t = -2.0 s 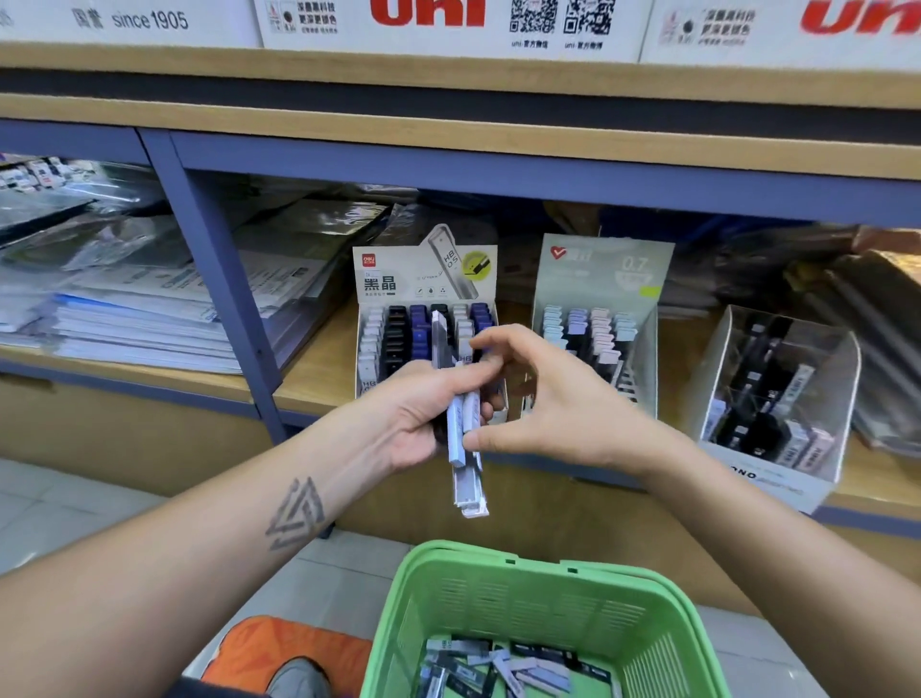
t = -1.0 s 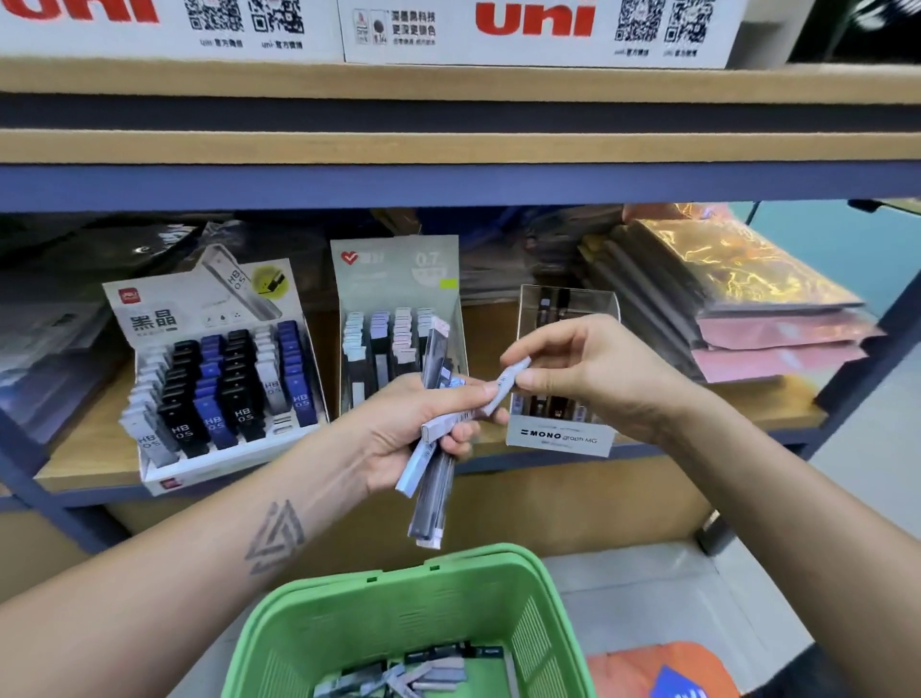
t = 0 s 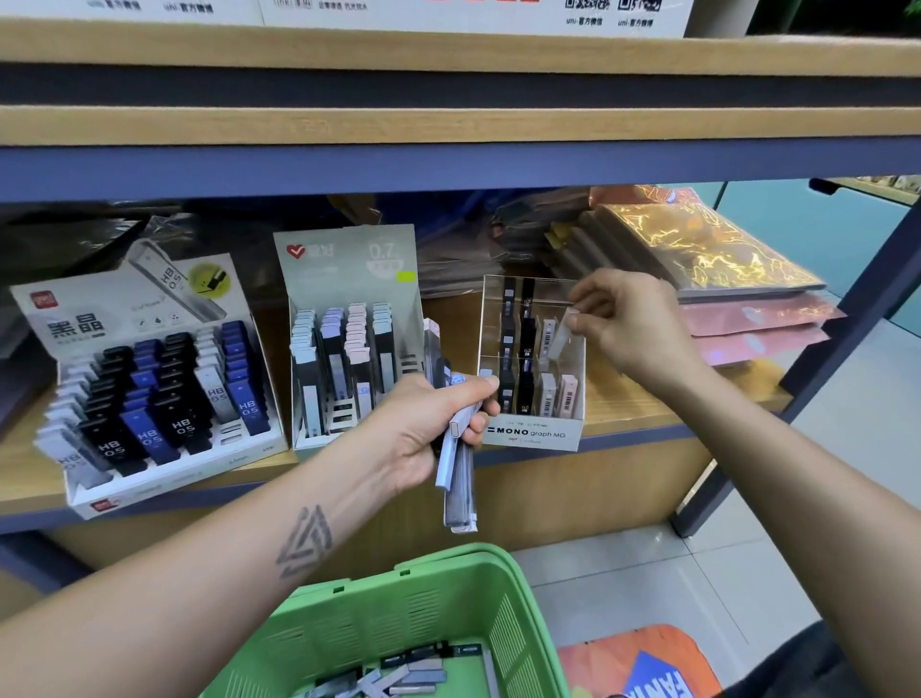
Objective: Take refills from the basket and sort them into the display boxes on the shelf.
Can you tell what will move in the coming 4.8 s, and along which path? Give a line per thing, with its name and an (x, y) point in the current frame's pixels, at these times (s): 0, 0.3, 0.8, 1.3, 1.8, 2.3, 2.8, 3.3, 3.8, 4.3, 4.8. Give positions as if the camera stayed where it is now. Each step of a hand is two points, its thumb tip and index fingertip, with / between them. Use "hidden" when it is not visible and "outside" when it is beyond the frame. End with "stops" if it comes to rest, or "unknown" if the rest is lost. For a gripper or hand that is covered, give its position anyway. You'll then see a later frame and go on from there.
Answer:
short white refill case: (561, 335) (551, 343) (546, 348) (542, 339) stops
short pale pink refill case: hidden hidden hidden hidden (492, 388) (521, 407) (563, 333) (549, 346) stops
short light blue refill case: (448, 459) (456, 457) (455, 456) (453, 454) (448, 445) (453, 457) (453, 461) (450, 461) (452, 458) (457, 431) (505, 405)
left hand: (500, 388)/(494, 397) (507, 386)/(501, 396) (502, 382)/(497, 394) (485, 387)/(477, 402) (482, 369)/(484, 392) (498, 380)/(493, 395) (499, 390)/(493, 403) (498, 391)/(492, 402) (488, 392)/(486, 402) (454, 377)/(452, 395) (483, 386)/(486, 390)
right hand: (566, 318)/(566, 305) (559, 320)/(557, 314) (567, 332)/(554, 329) (457, 427)/(469, 408) (509, 396)/(510, 392) (514, 406)/(499, 376) (565, 320)/(561, 299) (559, 334)/(554, 320) (519, 357)/(525, 355) (483, 464)/(483, 453) (515, 431)/(480, 367)

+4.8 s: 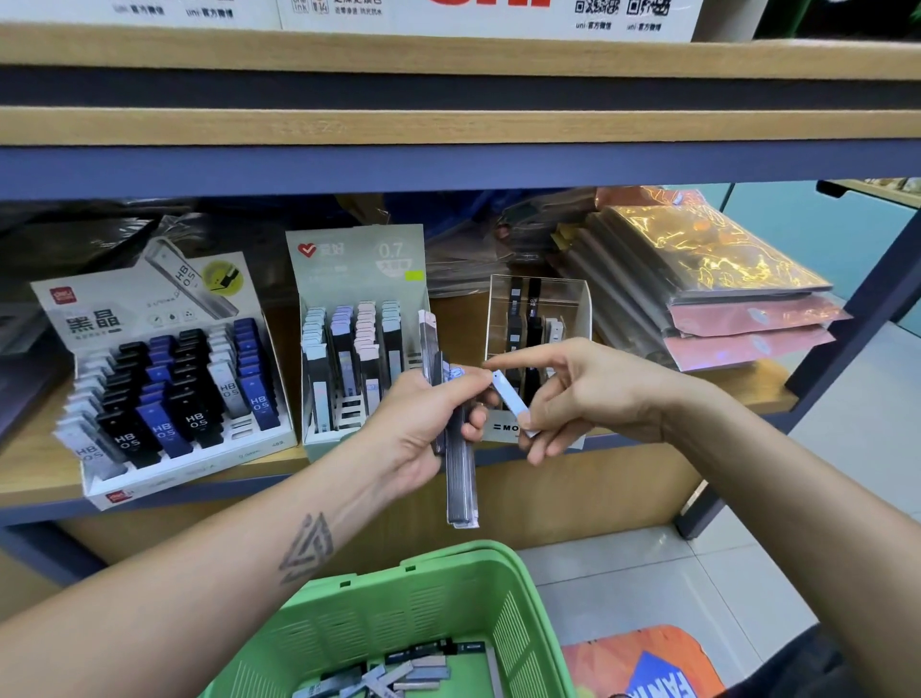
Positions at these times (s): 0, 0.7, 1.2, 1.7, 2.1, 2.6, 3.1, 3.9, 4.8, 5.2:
bundle of pastel lead refill cases: (453, 429) (455, 430) (450, 436) (428, 455) (421, 456) (422, 457) (413, 466) (364, 452) (414, 385) (453, 377)
short light blue refill case: (512, 402) (500, 415) (514, 385) (500, 379) (490, 386) stops
short black refill case: hidden hidden hidden hidden hidden hidden hidden hidden (473, 392) (517, 371)
left hand: (491, 383)/(494, 387) (503, 394)/(494, 380) (504, 418)/(495, 408) (477, 439)/(475, 434) (473, 440)/(469, 433) (473, 440)/(470, 432) (466, 453)/(470, 434) (408, 456)/(400, 444) (469, 402)/(461, 392) (506, 387)/(500, 378)
right hand: (522, 427)/(488, 364) (507, 416)/(500, 396) (528, 361)/(526, 350) (509, 356)/(503, 346) (501, 371)/(493, 369) (522, 359)/(507, 355) (430, 422)/(429, 421) (367, 398)/(392, 402) (488, 371)/(485, 355) (534, 365)/(516, 339)

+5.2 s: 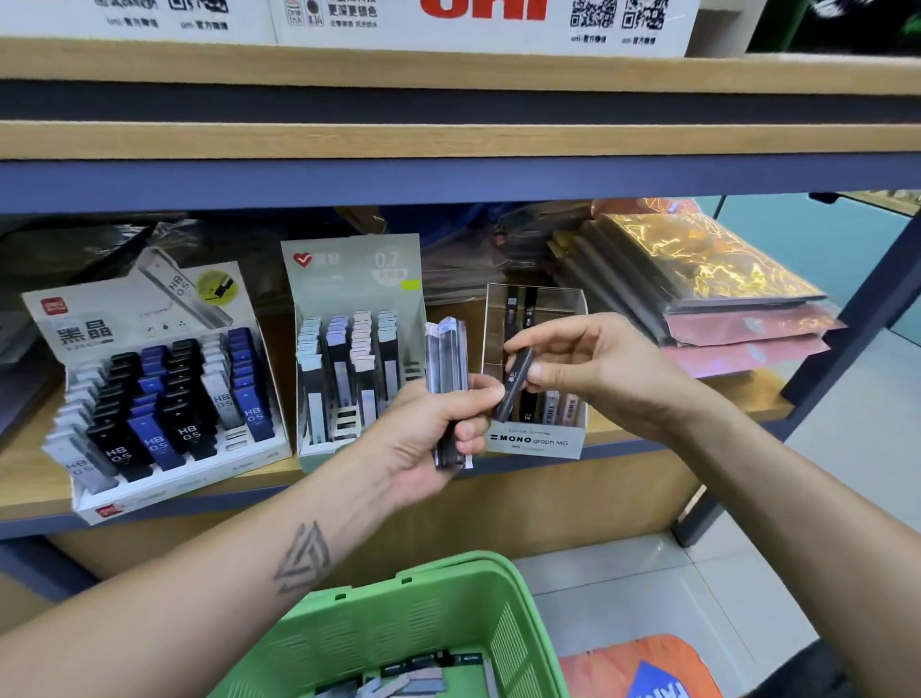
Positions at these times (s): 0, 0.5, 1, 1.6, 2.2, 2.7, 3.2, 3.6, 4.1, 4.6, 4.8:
bundle of pastel lead refill cases: (449, 389) (433, 375) (431, 378) (436, 384) (435, 392) (440, 395) (420, 412) (318, 432) (260, 427) (266, 419) (270, 417)
short black refill case: (514, 384) (527, 288) (521, 298) (511, 300) (512, 300) (507, 300) (507, 300) (507, 300) (507, 300) hidden hidden
long pink-capped refill case: hidden hidden hidden hidden hidden hidden (410, 435) (330, 425) (247, 456) (319, 418) (308, 409)
left hand: (503, 399)/(496, 390) (482, 365)/(471, 381) (480, 372)/(470, 385) (484, 383)/(474, 392) (482, 393)/(473, 400) (483, 405)/(479, 403) (448, 415)/(469, 401) (353, 433)/(371, 426) (299, 420)/(313, 423) (293, 414)/(288, 419) (298, 413)/(293, 417)
right hand: (531, 377)/(513, 350) (532, 274)/(534, 258) (529, 277)/(526, 262) (526, 286)/(520, 273) (525, 293)/(519, 278) (547, 298)/(526, 283) (437, 367)/(427, 363) (394, 368)/(387, 335) (334, 433)/(329, 422) (393, 365)/(379, 340) (384, 362)/(371, 337)

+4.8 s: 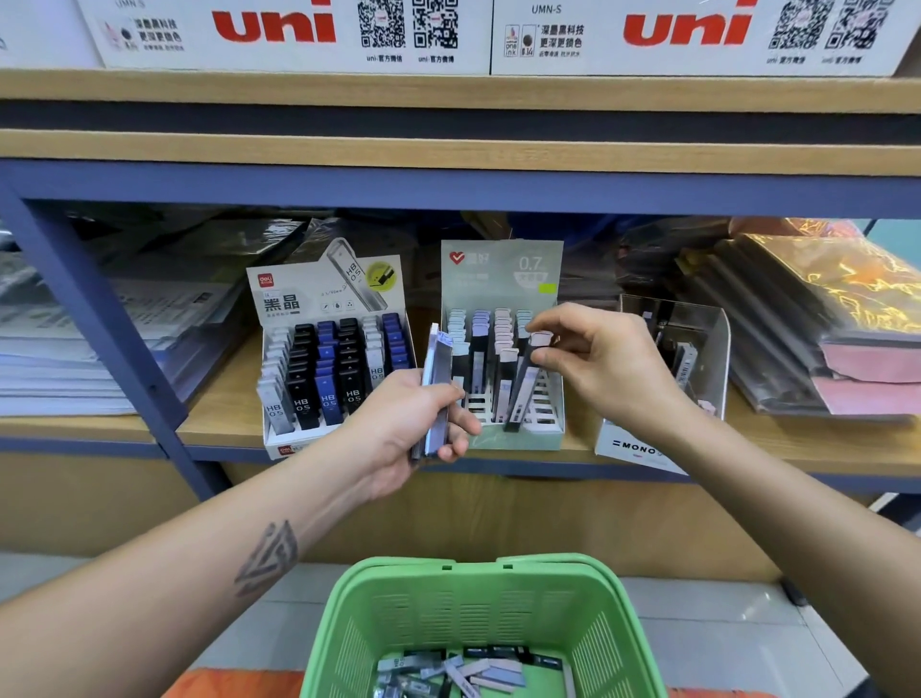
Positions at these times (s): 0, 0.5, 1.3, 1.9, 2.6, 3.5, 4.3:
bundle of pastel lead refill cases: (435, 391) (445, 388) (435, 364) (443, 366) (447, 389) hidden hidden
long pink-capped refill case: (525, 380) (551, 341) (543, 342) (544, 354) stops
long purple-capped refill case: hidden hidden hidden (452, 366) (490, 367) (488, 347) (475, 362)
left hand: (456, 391)/(453, 394) (467, 385)/(463, 389) (455, 357)/(464, 364) (461, 362)/(480, 366) (479, 369)/(499, 386) (446, 346)/(439, 346) (460, 334)/(447, 338)
right hand: (534, 356)/(527, 331) (565, 312)/(564, 295) (550, 319)/(548, 307) (563, 306)/(544, 289) (512, 315)/(519, 316) (498, 305)/(499, 298) (472, 330)/(469, 318)

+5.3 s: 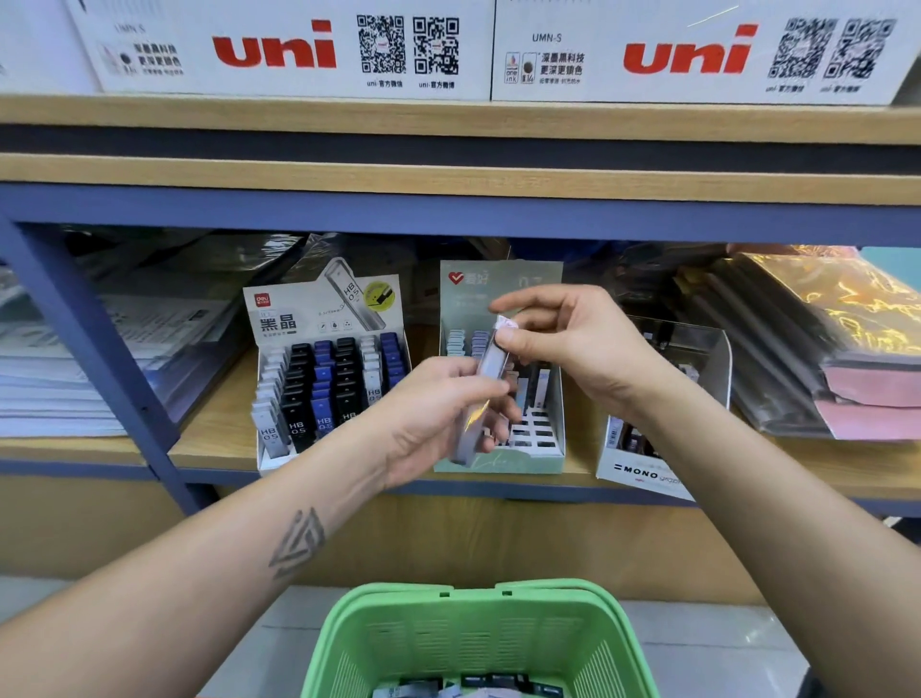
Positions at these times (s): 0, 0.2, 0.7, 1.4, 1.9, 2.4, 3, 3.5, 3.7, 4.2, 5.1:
long pink-capped refill case: (484, 389) (505, 386) (548, 405) (549, 368) (544, 379) stops
left hand: (506, 386)/(515, 392) (509, 377)/(529, 390) (547, 395)/(538, 382) (515, 374)/(517, 347) (515, 376)/(516, 350) (505, 375)/(514, 353) (408, 697)/(443, 660) outside outside outside outside
right hand: (500, 337)/(495, 315) (535, 335)/(532, 317) (579, 365)/(578, 347) (567, 334)/(563, 320) (555, 348)/(550, 334) (582, 352)/(552, 339) outside outside/(515, 670) outside/(504, 681) outside/(492, 683) outside

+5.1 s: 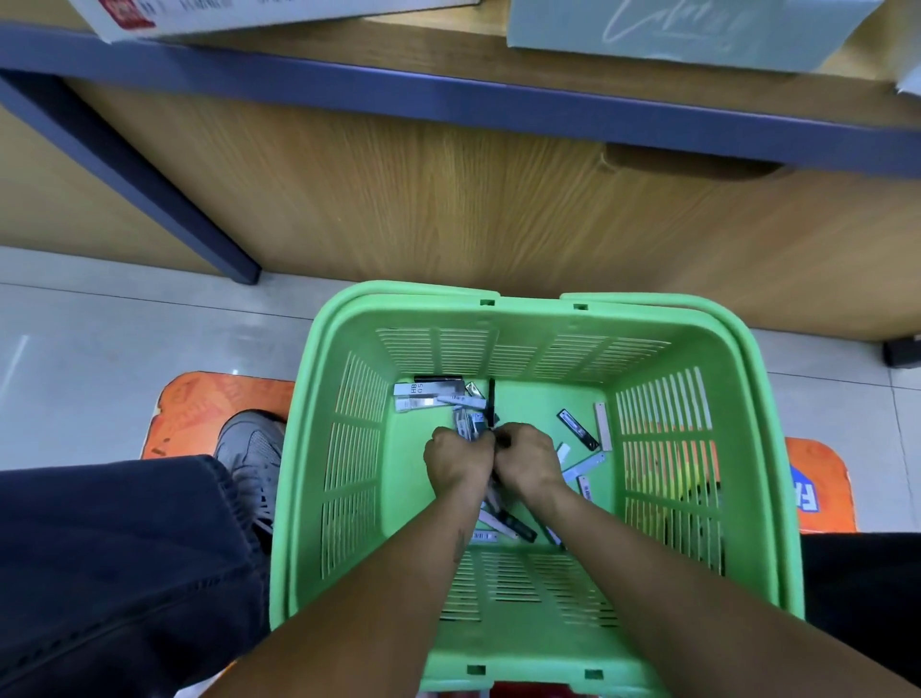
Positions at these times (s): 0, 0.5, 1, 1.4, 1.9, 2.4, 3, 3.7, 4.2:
handful of mixed refill cases: (468, 432) (467, 433) (465, 402) (459, 417) (475, 421) (481, 419) (462, 442) (479, 452) (532, 442)
small bunch of black and white refill cases: hidden hidden hidden (480, 411) (499, 422) (500, 451) (502, 448) (542, 424) (645, 369)
left hand: (487, 431)/(472, 448) (480, 423)/(474, 438) (425, 413)/(436, 382) (452, 439)/(430, 410) (486, 447)/(463, 441) (484, 431)/(477, 433) (481, 450)/(481, 447) (499, 456)/(505, 447) (574, 432)/(576, 422)
right hand: (496, 444)/(484, 448) (485, 472)/(469, 458) (489, 418)/(521, 399) (493, 420)/(498, 404) (496, 437)/(495, 441) (494, 463)/(479, 457) (483, 443)/(478, 451) (523, 408)/(494, 388) (613, 341)/(600, 358)

